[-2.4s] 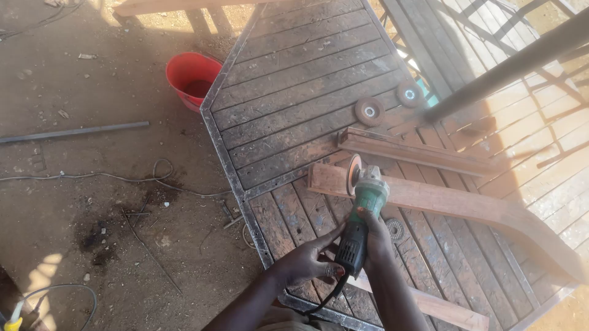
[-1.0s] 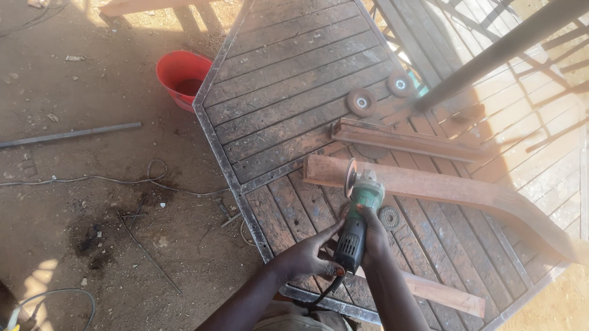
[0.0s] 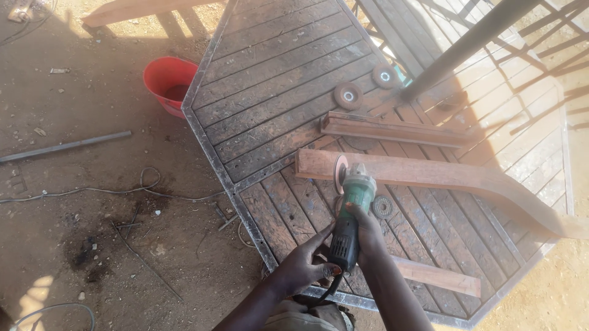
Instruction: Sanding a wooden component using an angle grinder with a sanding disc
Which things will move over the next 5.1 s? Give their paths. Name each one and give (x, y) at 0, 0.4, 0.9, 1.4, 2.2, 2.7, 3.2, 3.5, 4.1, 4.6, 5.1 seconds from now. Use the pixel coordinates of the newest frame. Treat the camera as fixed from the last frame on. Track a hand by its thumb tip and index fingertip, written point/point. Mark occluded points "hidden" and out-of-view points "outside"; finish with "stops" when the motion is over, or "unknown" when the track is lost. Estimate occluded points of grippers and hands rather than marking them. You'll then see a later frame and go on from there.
green angle grinder: (352, 215) (342, 208) (341, 204) (354, 195) (391, 193) (358, 199) (366, 203) (339, 208) (407, 226) (380, 232) (373, 236)
long curved wooden piece: (456, 176) (456, 176) (456, 176) (456, 176) (456, 166) (453, 175) (452, 175) (454, 176) (458, 177) (462, 186) (462, 186)
worn brown flap disc: (341, 174) (332, 169) (334, 167) (349, 161) (389, 157) (348, 161) (360, 167) (328, 171) (410, 190) (383, 191) (374, 193)
left hand: (339, 269)/(335, 224) (337, 278)/(334, 239) (328, 261)/(315, 236) (326, 259)/(316, 238) (310, 165)/(304, 129) (305, 202)/(296, 173) (289, 203)/(290, 171) (283, 197)/(289, 172) (299, 193)/(288, 179) (348, 278)/(353, 244) (346, 277)/(350, 262)
right hand: (348, 206)/(345, 208) (330, 209)/(351, 197) (327, 204)/(348, 201) (341, 196)/(361, 194) (377, 189)/(394, 191) (346, 201)/(363, 192) (352, 204)/(369, 202) (328, 213)/(346, 203) (396, 222)/(409, 226) (375, 223)/(380, 223) (368, 229)/(371, 230)

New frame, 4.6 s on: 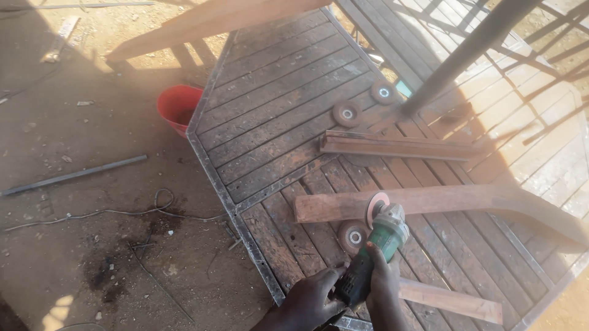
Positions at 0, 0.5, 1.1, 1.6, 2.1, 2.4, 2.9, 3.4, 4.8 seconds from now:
green angle grinder: (375, 253) (367, 257) (350, 263) (342, 276) (350, 279) (366, 277) (365, 270) (377, 276) outside
new flap disc with orange label: hidden hidden hidden hidden hidden hidden outside (131, 242) (339, 268)
worn brown flap disc: (377, 210) (366, 212) (342, 217) (331, 234) (339, 234) (355, 234) (351, 228) (365, 233) (420, 288)
left hand: (342, 303)/(347, 266) (337, 301)/(345, 285) (351, 320)/(345, 305) (345, 328)/(343, 318) (309, 301)/(309, 299) (78, 288)/(105, 252) outside (144, 257)/(132, 249) (346, 299)/(343, 276)
right hand: (369, 243)/(377, 243) (362, 250)/(366, 251) (338, 268)/(351, 259) (326, 286)/(348, 272) (333, 285)/(355, 272) (351, 281)/(370, 274) (350, 276)/(370, 268) (362, 280)/(380, 274) outside

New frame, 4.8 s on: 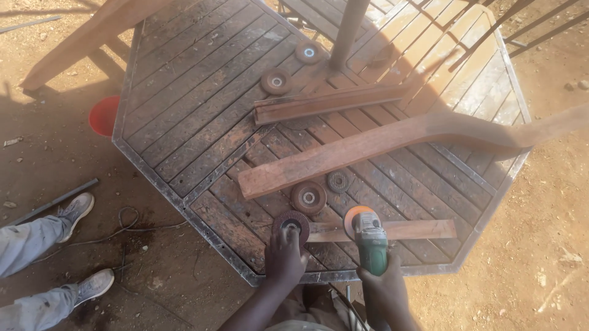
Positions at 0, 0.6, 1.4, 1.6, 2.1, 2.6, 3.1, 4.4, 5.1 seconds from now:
green angle grinder: (373, 259) (409, 248) (405, 254) (407, 255) (424, 255) (444, 255) (462, 257) stops
new flap disc with orange label: (291, 227) (300, 213) (313, 205) (315, 204) (320, 203) (331, 200) (334, 201) (338, 206) (355, 209)
worn brown flap disc: (361, 222) (390, 218) (383, 229) (386, 230) (405, 229) (427, 228) (447, 231) stops
left hand: (304, 254)/(296, 234) (293, 222)/(296, 213) (304, 223)/(305, 204) (305, 222)/(307, 206) (310, 219)/(312, 206) (317, 211)/(323, 197) (320, 212)/(326, 198) (324, 219)/(328, 212) (343, 218)/(341, 211)
right hand: (361, 270)/(380, 258) (403, 267)/(415, 248) (404, 274)/(412, 253) (407, 276)/(415, 253) (423, 275)/(431, 257) (440, 273)/(449, 254) (458, 273)/(466, 259) (453, 269)/(464, 259) (450, 269)/(462, 258)

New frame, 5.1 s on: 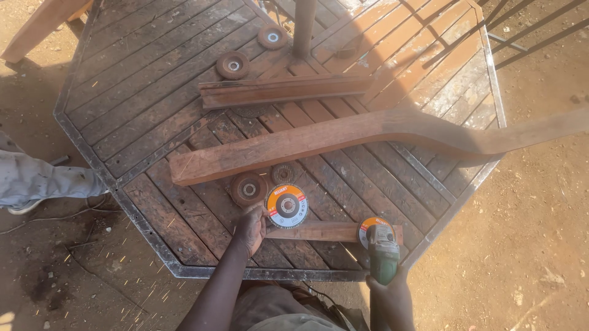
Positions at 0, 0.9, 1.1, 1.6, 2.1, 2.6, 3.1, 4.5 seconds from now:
green angle grinder: (384, 265) (337, 252) (316, 269) (281, 288) (281, 292) (293, 312) stops
worn brown flap disc: (375, 234) (355, 179) (319, 202) (332, 233) (331, 239) (334, 270) (320, 260) (345, 277)
metal grinder lock nut: hidden (354, 177) (317, 202) (332, 232) (332, 240) (336, 269) hidden (349, 279)
left hand: (269, 214)/(269, 207) (318, 210)/(356, 217) (314, 235)/(343, 260) (306, 253)/(310, 234) (307, 264)/(310, 237) (312, 288)/(317, 269) (313, 277)/(321, 260) (316, 300)/(325, 271)
right hand: (370, 278)/(389, 268) (356, 249)/(323, 229) (336, 278)/(289, 272) (269, 312)/(248, 302) (267, 312)/(257, 306) (332, 257)/(349, 239) (302, 265)/(321, 232) (359, 280)/(342, 288)

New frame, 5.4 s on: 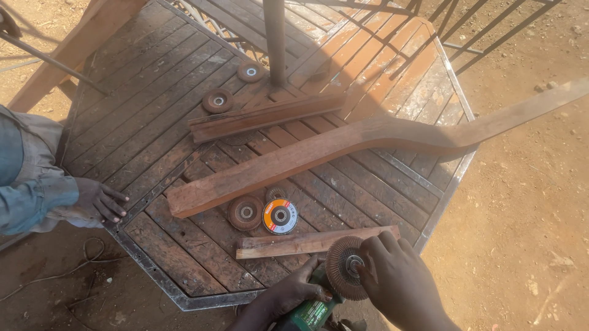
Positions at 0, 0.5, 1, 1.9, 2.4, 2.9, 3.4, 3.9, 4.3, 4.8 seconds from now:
green angle grinder: (308, 313) (308, 310) (306, 309) (298, 307) (295, 306) (277, 312) (254, 316) (260, 304) (286, 288) (280, 295)
new flap disc with orange label: (280, 216) (280, 216) (280, 216) (280, 216) (280, 216) (280, 216) (276, 214) (317, 211) (344, 209) (302, 238)
worn brown flap disc: (351, 268) (351, 264) (349, 260) (363, 226) (352, 226) (343, 198) stops
metal grinder lock nut: (354, 267) (354, 263) (392, 257) hidden hidden hidden hidden hidden hidden hidden
left hand: (325, 298)/(334, 268) (328, 294)/(336, 265) (324, 293)/(334, 259) (308, 293)/(320, 261) (304, 294)/(315, 265) (281, 301)/(288, 265) (255, 311)/(255, 275) (263, 292)/(270, 264) (293, 271)/(300, 240) (291, 273)/(298, 245)
right hand: (359, 269)/(365, 256) (352, 277)/(350, 254) (396, 251)/(400, 244) (378, 239)/(380, 249) (368, 233)/(364, 234) (299, 230)/(298, 221) (268, 230)/(278, 219) (314, 211)/(314, 211) (359, 221)/(365, 247) (316, 243)/(308, 248)

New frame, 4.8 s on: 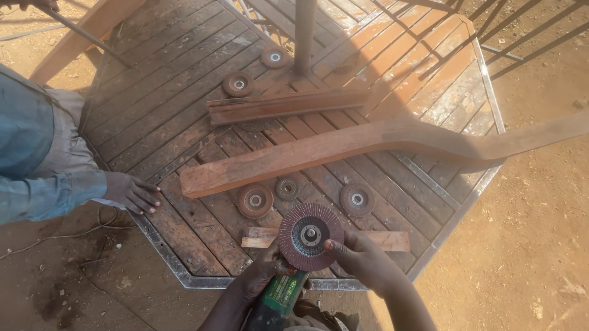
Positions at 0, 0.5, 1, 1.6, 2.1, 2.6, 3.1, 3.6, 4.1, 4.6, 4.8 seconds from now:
new flap disc with orange label: (311, 236) (304, 230) (304, 227) (308, 225) (309, 227) (313, 233) (316, 233) (314, 231) (314, 231) (310, 232) (309, 240)
metal grinder lock nut: hidden hidden hidden (308, 222) (311, 227) (313, 230) (315, 233) (314, 231) (314, 230) (311, 231) (315, 237)
left hand: (296, 270)/(305, 241) (293, 265)/(300, 230) (290, 264)/(296, 227) (296, 261)/(302, 227) (293, 263)/(300, 230) (299, 268)/(303, 241) (299, 268)/(304, 238) (299, 265)/(304, 231) (296, 266)/(303, 230) (294, 265)/(302, 232) (295, 272)/(303, 238)
right hand: (325, 243)/(315, 247) (322, 231)/(322, 239) (362, 222)/(356, 203) (312, 226)/(316, 223) (311, 232)/(304, 222) (307, 241)/(297, 231) (312, 241)/(321, 228) (325, 238)/(306, 224) (324, 237)/(310, 220) (314, 240)/(307, 221) (313, 216)/(337, 241)

